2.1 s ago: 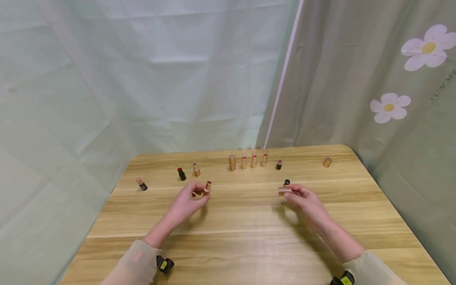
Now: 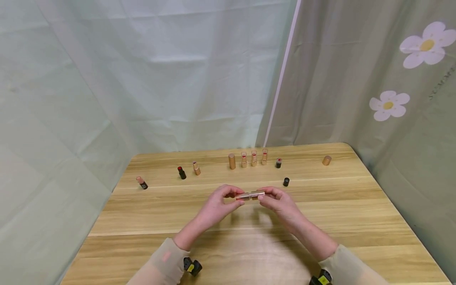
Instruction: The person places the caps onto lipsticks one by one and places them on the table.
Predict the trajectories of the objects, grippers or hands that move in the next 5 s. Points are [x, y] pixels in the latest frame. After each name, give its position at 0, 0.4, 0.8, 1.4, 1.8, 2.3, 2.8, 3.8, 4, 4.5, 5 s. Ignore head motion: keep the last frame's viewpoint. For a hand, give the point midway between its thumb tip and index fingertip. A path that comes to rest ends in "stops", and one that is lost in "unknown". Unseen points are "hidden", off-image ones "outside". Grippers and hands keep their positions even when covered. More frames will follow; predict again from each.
rose-gold lipstick: [243, 197] [243, 197] [242, 198] [248, 208] [252, 207] [252, 207] [226, 187] [222, 166] stops
rose-gold lipstick cap: [258, 194] [257, 195] [255, 196] [253, 197] [251, 196] [252, 196] [225, 181] [222, 160] stops
left hand: [237, 199] [237, 199] [237, 200] [241, 204] [245, 208] [245, 206] [219, 187] [214, 165] [215, 165] [209, 153] [214, 152]
right hand: [250, 195] [250, 195] [248, 196] [246, 195] [244, 195] [245, 195] [270, 189] [299, 189] [300, 189] [308, 184] [326, 175]

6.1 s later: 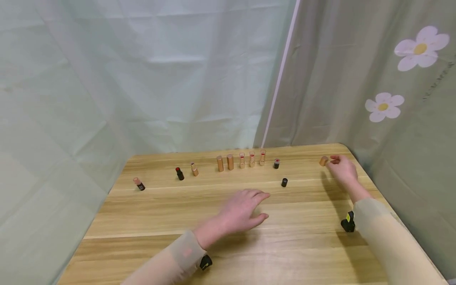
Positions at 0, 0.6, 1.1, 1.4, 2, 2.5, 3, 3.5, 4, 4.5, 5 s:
rose-gold lipstick: [195, 169] [195, 169] [195, 169] [195, 169] [195, 169] [195, 169] [195, 169] [195, 169] [195, 167] [214, 183] [223, 200]
rose-gold lipstick cap: [323, 161] [323, 160] [322, 158] [314, 157] [291, 174] [281, 187] [279, 190] [277, 193] [276, 195] [282, 191] [286, 192]
left hand: [261, 205] [264, 222] [260, 219] [256, 213] [246, 205] [237, 202] [197, 165] [186, 164] [187, 171] [206, 187] [217, 204]
right hand: [322, 159] [320, 159] [314, 158] [305, 157] [284, 174] [273, 187] [271, 190] [269, 193] [268, 195] [273, 192] [278, 192]

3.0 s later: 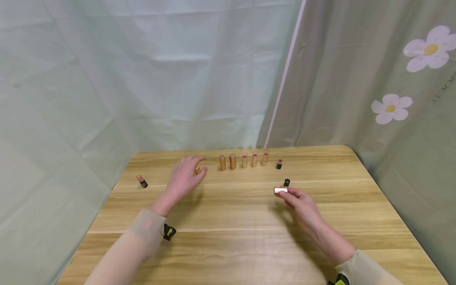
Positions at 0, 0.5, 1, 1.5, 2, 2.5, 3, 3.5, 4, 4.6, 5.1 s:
rose-gold lipstick: [197, 170] [197, 170] [197, 167] [215, 183] [224, 200] [228, 200] [228, 202] [227, 200] [233, 198] [245, 199] [247, 201]
rose-gold lipstick cap: [281, 191] [279, 194] [278, 196] [284, 193] [288, 194] [289, 193] [290, 194] [290, 193] [287, 193] [269, 197] [266, 198]
left hand: [199, 164] [189, 163] [189, 170] [208, 186] [218, 204] [222, 205] [222, 206] [220, 205] [224, 203] [235, 203] [239, 205]
right hand: [273, 191] [271, 194] [270, 196] [275, 192] [280, 193] [282, 192] [283, 192] [283, 192] [279, 192] [262, 197] [258, 198]

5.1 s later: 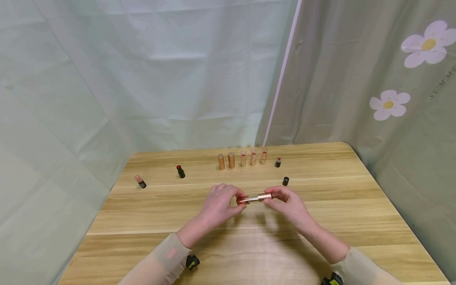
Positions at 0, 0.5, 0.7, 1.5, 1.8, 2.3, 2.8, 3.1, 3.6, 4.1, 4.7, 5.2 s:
rose-gold lipstick: [247, 200] [247, 200] [247, 201] [240, 198] [224, 191] [209, 176] [210, 169] stops
rose-gold lipstick cap: [265, 196] [261, 197] [258, 198] [249, 194] [228, 186] [208, 169] [208, 162] stops
left hand: [238, 204] [240, 205] [241, 205] [238, 200] [221, 190] [202, 175] [202, 168] [202, 166] [202, 165] [195, 157] [214, 180] [232, 207]
right hand: [257, 197] [255, 198] [253, 198] [253, 193] [270, 185] [293, 184] [296, 186] [294, 186] [293, 187] [293, 185] [289, 181] [281, 179]

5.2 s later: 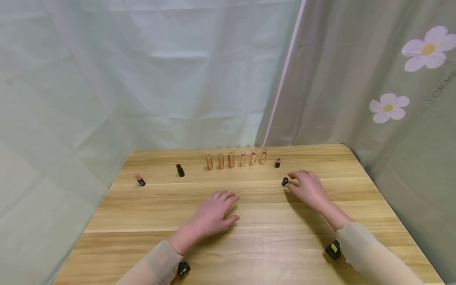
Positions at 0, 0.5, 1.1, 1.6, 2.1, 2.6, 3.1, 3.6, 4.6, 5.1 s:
pink lipstick in black tube: [140, 180] [140, 180] [140, 180] [140, 180] [140, 180] [140, 180] [140, 179] [140, 179] [132, 172] [156, 172]
left hand: [231, 207] [235, 212] [226, 205] [194, 192] [135, 178] [120, 182] [129, 181] [131, 181] [126, 174] [149, 176]

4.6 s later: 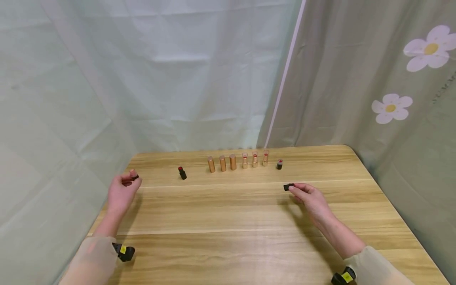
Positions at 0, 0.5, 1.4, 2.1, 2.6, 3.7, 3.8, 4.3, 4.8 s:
black lipstick cap: [289, 187] [289, 186] [287, 185] [268, 188] [263, 191] [261, 194] [261, 195] [256, 193] [224, 180]
pink lipstick in black tube: [134, 175] [158, 175] [217, 187] [242, 191] [245, 192] [247, 195] [247, 196] [246, 199] [222, 187]
left hand: [128, 176] [151, 178] [210, 189] [236, 194] [239, 195] [243, 197] [243, 198] [242, 201] [217, 188]
right hand: [282, 186] [283, 185] [280, 185] [261, 190] [256, 191] [253, 194] [252, 195] [248, 192] [262, 186]

